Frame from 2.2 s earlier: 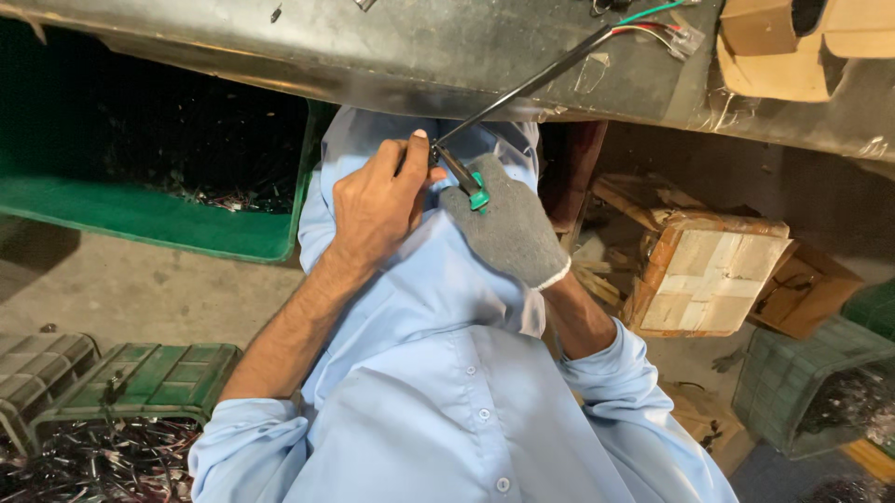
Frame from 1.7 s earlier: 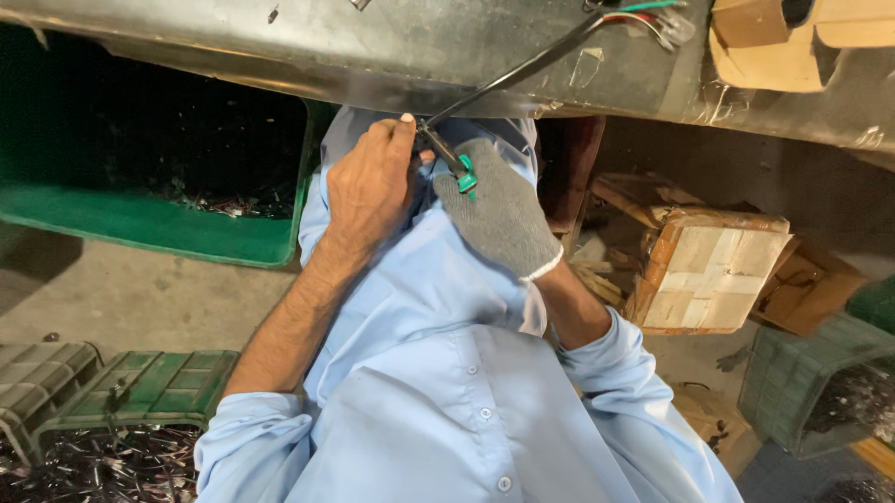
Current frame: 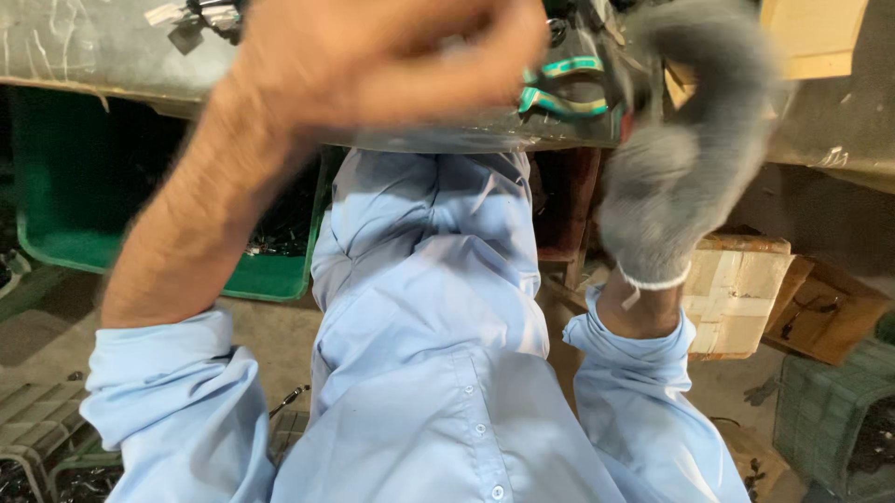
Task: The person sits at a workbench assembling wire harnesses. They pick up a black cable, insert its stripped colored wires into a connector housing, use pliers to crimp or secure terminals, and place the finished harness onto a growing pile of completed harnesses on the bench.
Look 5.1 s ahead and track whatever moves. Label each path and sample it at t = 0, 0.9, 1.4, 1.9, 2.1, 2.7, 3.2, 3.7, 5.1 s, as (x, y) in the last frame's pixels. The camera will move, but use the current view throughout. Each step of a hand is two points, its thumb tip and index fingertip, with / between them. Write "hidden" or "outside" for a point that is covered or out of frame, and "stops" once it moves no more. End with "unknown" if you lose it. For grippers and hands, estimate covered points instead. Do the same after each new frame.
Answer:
green-handled needle-nose pliers: (538, 87) (538, 87) (538, 87) (538, 87) (538, 87) (538, 87) (538, 87) (538, 87) (484, 204)
black wire harness with switch: (613, 63) (603, 126) (465, 188) (477, 197) (454, 197) (543, 150) (557, 156) (543, 139) (536, 154)
left hand: (415, 60)/(468, 66) (443, 167)/(445, 130) (416, 192)/(392, 153) (406, 169)/(375, 157) (409, 187)/(382, 175) (444, 207)/(443, 181) (448, 210)/(457, 187) (460, 208)/(467, 182) (450, 226)/(444, 197)
right hand: (636, 106)/(634, 49) (569, 177)/(529, 186) (486, 205)/(479, 183) (474, 210)/(472, 187) (458, 217)/(449, 185) (488, 179)/(477, 170) (455, 222)/(467, 193) (465, 203)/(476, 182) (473, 205)/(472, 184)

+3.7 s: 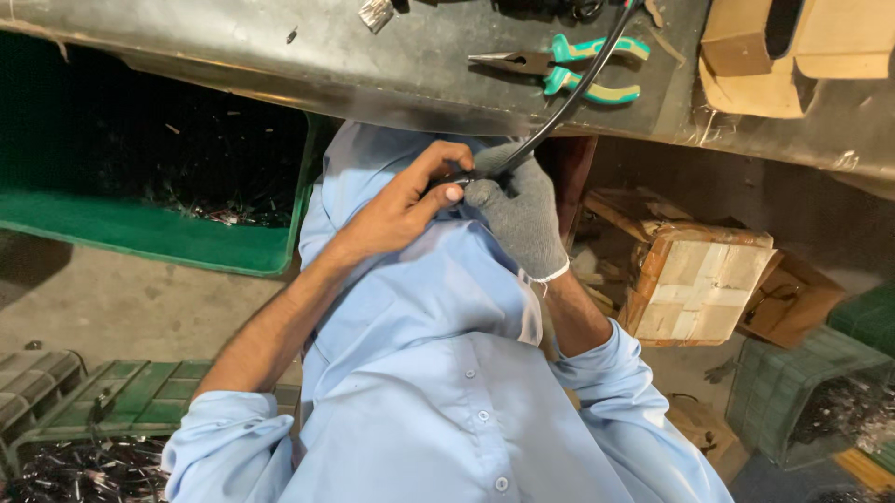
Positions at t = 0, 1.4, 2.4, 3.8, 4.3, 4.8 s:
green-handled needle-nose pliers: (557, 66) (489, 187) (472, 191) (558, 65) stops
black wire harness with switch: (555, 122) (551, 138) (524, 100) hidden hidden hidden
black wire harness with switch: hidden hidden hidden hidden (513, 158) (497, 206)
left hand: (464, 191)/(472, 163) (456, 211)/(450, 179) (441, 173)/(431, 133) outside (456, 144)/(473, 124) (400, 188)/(354, 173)
right hand: (468, 184)/(481, 163) (475, 187)/(476, 165) (451, 200)/(470, 180) (516, 83)/(557, 36) (514, 150)/(563, 106) (478, 210)/(480, 187)

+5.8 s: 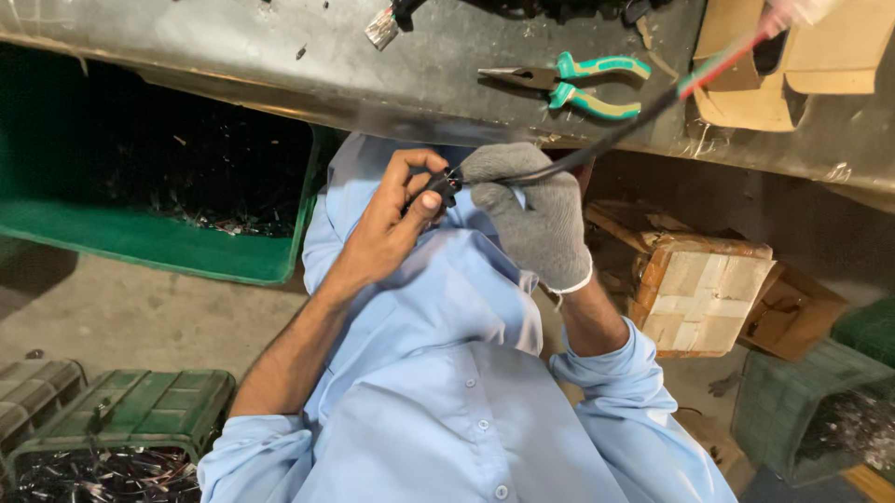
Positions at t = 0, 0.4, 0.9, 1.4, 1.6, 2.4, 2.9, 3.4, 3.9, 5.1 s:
green-handled needle-nose pliers: (564, 81) (564, 81) (564, 81) (564, 81) (564, 81) (560, 80) (480, 201) (489, 200) (484, 210) (477, 199)
black wire harness with switch: (580, 156) (565, 153) (569, 149) (595, 155) (567, 140) (541, 102) (554, 154) (540, 143) (523, 119) (543, 130)
left hand: (438, 196)/(442, 174) (445, 208)/(452, 183) (462, 204)/(465, 171) (466, 204)/(472, 171) (462, 201)/(470, 168) (440, 157)/(424, 107) (462, 222)/(451, 178) (456, 211)/(443, 174) (454, 199)/(433, 158) (447, 186)/(441, 165)
right hand: (477, 189)/(478, 171) (465, 207)/(475, 184) (476, 195)/(488, 178) (477, 188)/(494, 176) (482, 194)/(496, 171) (523, 165)/(547, 120) (456, 212)/(465, 181) (466, 207)/(475, 189) (460, 220)/(475, 199) (449, 200)/(462, 180)

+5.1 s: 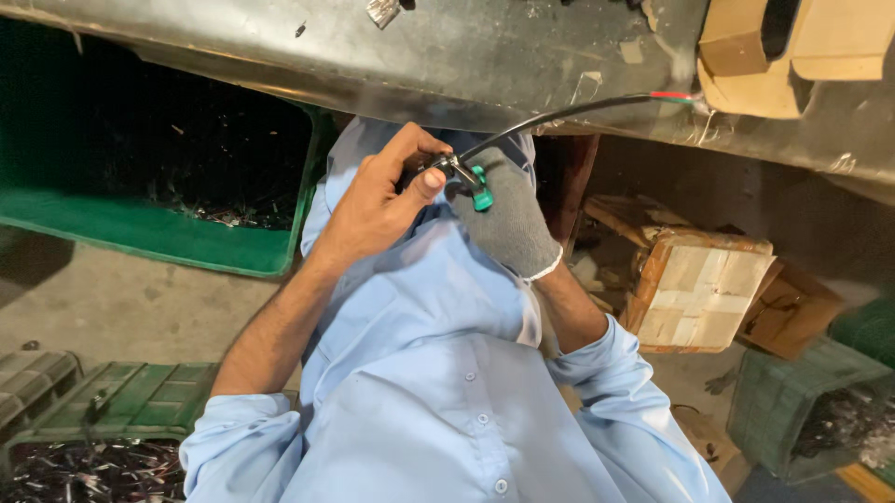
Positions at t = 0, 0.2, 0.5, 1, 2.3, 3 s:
green-handled needle-nose pliers: (478, 189) (479, 186) (528, 125) (569, 34) stops
black wire harness with switch: (545, 117) (541, 121) (129, 119) hidden hidden hidden
black wire harness with switch: hidden hidden hidden outside (465, 188) (594, 166)
left hand: (448, 173)/(442, 152) (444, 183)/(431, 153) (293, 139)/(202, 122) (384, 5)/outside (416, 154)/(381, 153) (447, 189)/(445, 168)
right hand: (450, 189)/(463, 169) (449, 190)/(462, 166) (498, 134)/(514, 88) (561, 116)/(574, 104) (466, 199)/(460, 166) (495, 178)/(489, 162)

